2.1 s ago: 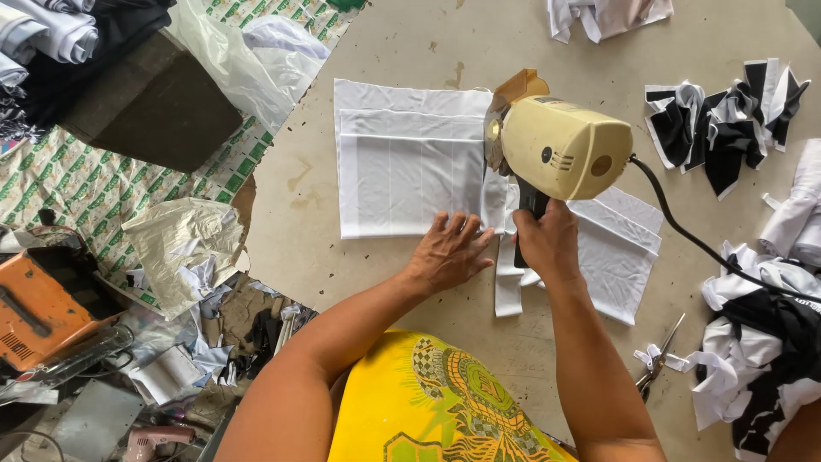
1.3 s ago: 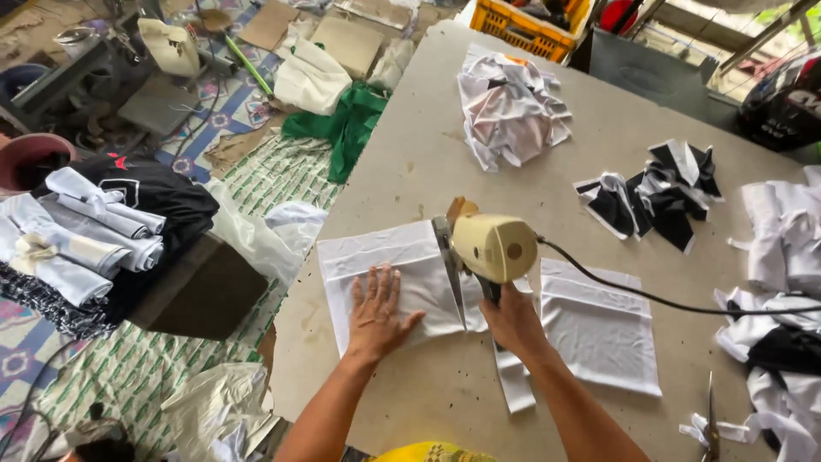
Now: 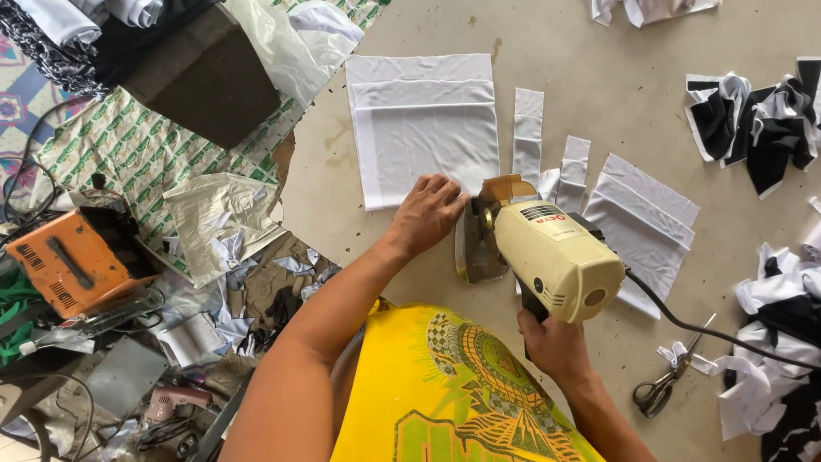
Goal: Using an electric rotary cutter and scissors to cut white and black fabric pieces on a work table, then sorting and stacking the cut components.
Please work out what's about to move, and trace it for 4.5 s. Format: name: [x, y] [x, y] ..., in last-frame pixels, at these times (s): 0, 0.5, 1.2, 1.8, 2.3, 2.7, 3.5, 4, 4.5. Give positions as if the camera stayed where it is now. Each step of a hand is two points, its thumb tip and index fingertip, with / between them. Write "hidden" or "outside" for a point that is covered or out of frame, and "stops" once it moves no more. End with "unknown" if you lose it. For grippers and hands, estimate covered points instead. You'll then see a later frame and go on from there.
cream electric rotary cutter: [548, 257] [548, 243] [546, 202] [544, 164] [539, 142] [540, 128] [536, 69] [537, 70] [569, 292]
left hand: [455, 202]/[466, 194] [461, 205]/[464, 201] [459, 204]/[461, 203] [457, 202]/[462, 204] [493, 219]/[490, 191] [489, 220]/[486, 196] [489, 218]/[484, 197] [432, 156]/[415, 122] [384, 109]/[380, 113]
right hand: [520, 310]/[540, 273] [513, 295]/[522, 303] [513, 266]/[514, 285] [511, 232]/[509, 252] [503, 214]/[508, 230] [506, 202]/[510, 218] [503, 150]/[512, 154] [506, 148]/[513, 151] [543, 344]/[552, 322]

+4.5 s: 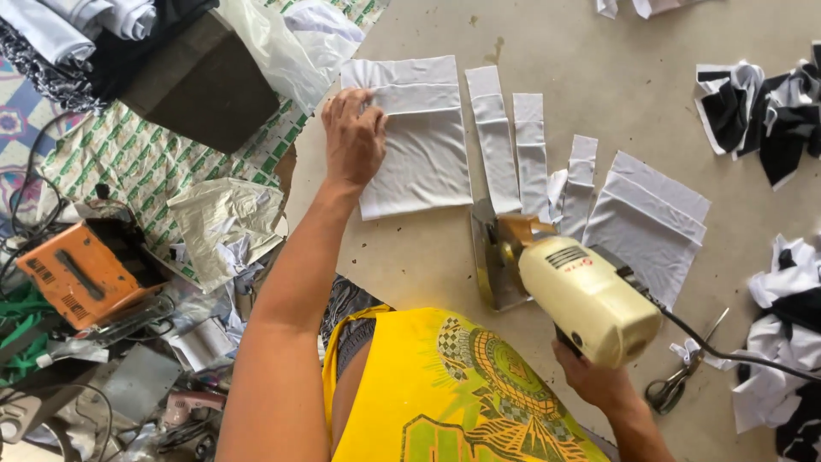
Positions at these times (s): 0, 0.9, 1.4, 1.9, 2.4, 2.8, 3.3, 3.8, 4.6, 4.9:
cream electric rotary cutter: [577, 295] [519, 310] [517, 288] [514, 272] [504, 247] [501, 229] [500, 205] [495, 177] [495, 135] [497, 139]
large layered white fabric panel: [410, 135] [395, 131] [394, 132] [392, 133] [390, 131] [389, 133] [386, 132] [384, 132] [379, 134] [375, 128]
left hand: [383, 118]/[380, 122] [412, 179]/[397, 131] [409, 208]/[391, 133] [409, 208]/[390, 131] [408, 207]/[385, 140] [408, 207]/[385, 140] [408, 209]/[385, 138] [406, 208]/[385, 137] [402, 206]/[385, 135] [432, 230]/[430, 170]
right hand: [552, 348]/[561, 325] [490, 356]/[504, 328] [481, 338]/[489, 320] [478, 322]/[487, 305] [466, 288]/[473, 297] [460, 272]/[463, 285] [460, 262]/[464, 278] [456, 240]/[462, 256] [462, 209]/[463, 228] [460, 211]/[463, 235]

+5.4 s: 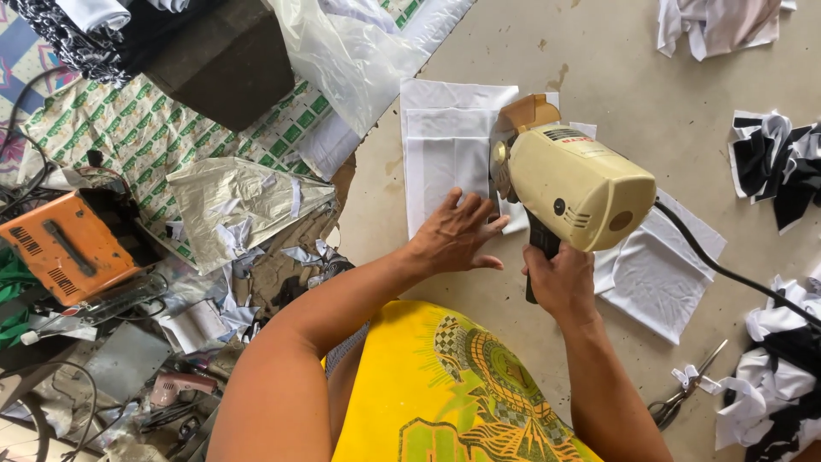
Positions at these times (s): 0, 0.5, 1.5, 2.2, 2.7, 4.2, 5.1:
cream electric rotary cutter: [573, 184] [572, 163] [575, 160] [594, 153] [734, 265] [581, 329] [584, 295]
large layered white fabric panel: [449, 157] [446, 156] [445, 156] [463, 167] [575, 250] [496, 161] [497, 160]
crumpled white fabric strip: hidden hidden [517, 208] [517, 208] [624, 276] [668, 273] [668, 273]
left hand: [505, 269]/[501, 221] [501, 268]/[500, 219] [499, 265]/[497, 221] [508, 269]/[514, 228] [620, 340]/[624, 296] [477, 250]/[481, 232] [498, 246]/[504, 238]
right hand: [529, 250]/[528, 271] [526, 228]/[523, 249] [525, 221]/[518, 242] [546, 218]/[544, 237] [671, 306]/[670, 318] [550, 374]/[567, 351] [542, 333]/[552, 345]

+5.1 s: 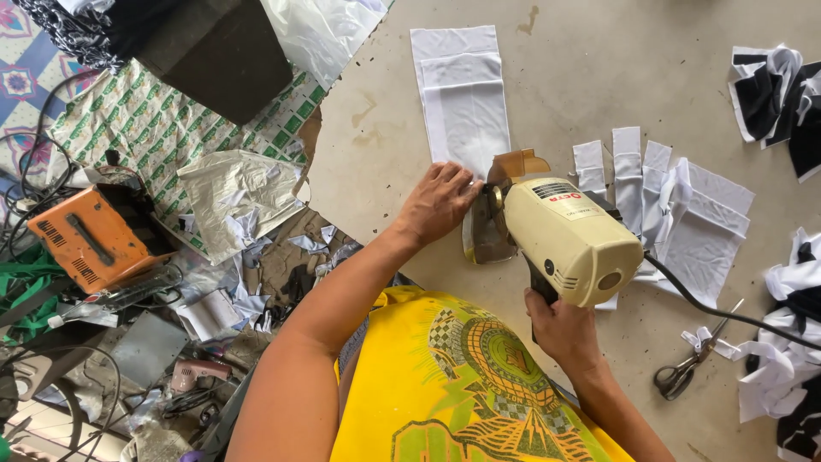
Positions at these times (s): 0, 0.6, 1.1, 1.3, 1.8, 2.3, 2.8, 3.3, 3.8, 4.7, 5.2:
cream electric rotary cutter: [562, 237] [563, 208] [565, 177] [564, 163] [562, 145] [557, 129] [555, 106] [549, 77] [549, 44] [587, 220] [577, 298]
large layered white fabric panel: [463, 103] [462, 104] [461, 101] [461, 100] [456, 97] [452, 98] [448, 99] [445, 99] [446, 97] [442, 125] [451, 139]
left hand: [471, 194]/[478, 186] [471, 193]/[478, 189] [470, 191]/[477, 190] [470, 192]/[477, 190] [493, 209]/[488, 175] [492, 211]/[490, 179] [493, 212]/[488, 176] [492, 211]/[486, 178] [492, 213]/[487, 179] [471, 187]/[452, 159] [460, 216]/[459, 202]
right hand: [519, 280]/[532, 293] [526, 263]/[530, 278] [531, 241]/[530, 261] [531, 233]/[530, 254] [529, 216]/[525, 234] [520, 201]/[519, 224] [519, 185]/[518, 206] [512, 163]/[515, 177] [511, 132]/[517, 140] [552, 284]/[560, 291] [557, 345]/[561, 319]

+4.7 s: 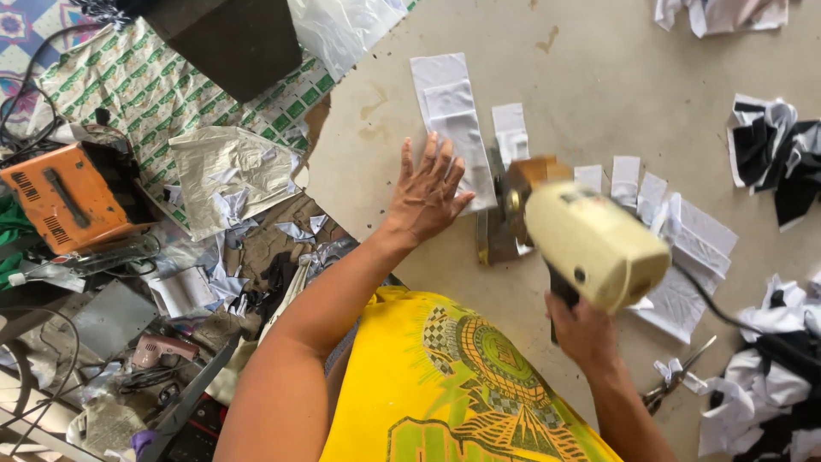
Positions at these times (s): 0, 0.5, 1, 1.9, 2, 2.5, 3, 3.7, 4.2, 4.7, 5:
cream electric rotary cutter: [584, 241] [565, 321] [596, 386] [592, 339] [591, 335] [587, 313] [583, 279] [575, 242] [575, 241] [570, 234] [565, 225]
large layered white fabric panel: [453, 128] [461, 143] [480, 184] [481, 194] [480, 194] [478, 195] [476, 196] [472, 195] stops
left hand: [473, 194]/[458, 163] [459, 222]/[460, 207] [516, 243]/[516, 193] [487, 271]/[490, 264] [486, 271]/[491, 264] [492, 273]/[491, 272] [489, 274]/[490, 272] [490, 279]/[492, 271] [511, 295]/[504, 266] [511, 296]/[508, 261] [510, 296]/[508, 260]
right hand: [541, 300]/[548, 309] [538, 361]/[545, 336] [574, 426]/[586, 392] [563, 375]/[572, 345] [562, 371]/[573, 340] [558, 353]/[563, 342] [558, 328]/[566, 327] [544, 298]/[563, 299] [550, 298]/[564, 294] [543, 296]/[558, 294] [539, 288]/[552, 293]

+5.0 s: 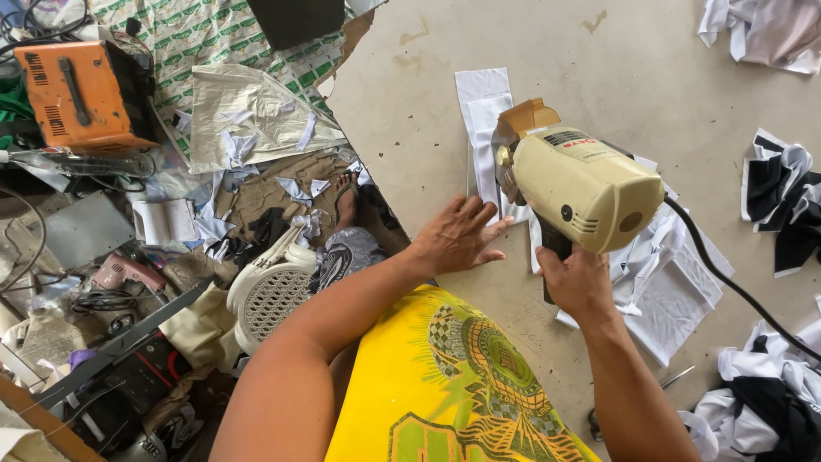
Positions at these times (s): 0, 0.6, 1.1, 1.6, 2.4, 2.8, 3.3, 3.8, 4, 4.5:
cream electric rotary cutter: [577, 186] [577, 164] [574, 147] [571, 140] [569, 101] [568, 25] [570, 1] stops
white fabric strip: [658, 216] [658, 216] [658, 216] [658, 216] [658, 216] [658, 216] [658, 216] [658, 216] [658, 216] [667, 230]
white fabric strip: [638, 204] [638, 204] [638, 204] [638, 204] [638, 204] [638, 204] [638, 204] [638, 204] [638, 204] [663, 223]
crumpled white fabric strip: [652, 259] [652, 259] [652, 259] [652, 259] [652, 259] [652, 259] [652, 259] [652, 259] [652, 259] [675, 269]
white fabric strip: [561, 184] [561, 184] [561, 184] [561, 184] [561, 184] [561, 184] [561, 184] [561, 184] [561, 184] [611, 242]
white fabric strip: hidden hidden [512, 167] [512, 167] [512, 167] [512, 167] [512, 167] [512, 167] [512, 167] [559, 181]
left hand: [504, 256]/[509, 222] [504, 256]/[496, 225] [503, 255]/[491, 222] [502, 252]/[487, 226] [502, 251]/[490, 228] [483, 230]/[499, 217] [327, 162]/[272, 144] unknown
right hand: [535, 254]/[546, 264] [540, 231]/[543, 250] [539, 218]/[542, 237] [538, 213]/[546, 234] [536, 181]/[534, 202] [520, 99]/[523, 136] [469, 218]/[476, 209] [446, 431]/[445, 438] [533, 355]/[539, 351] [594, 270]/[620, 266]

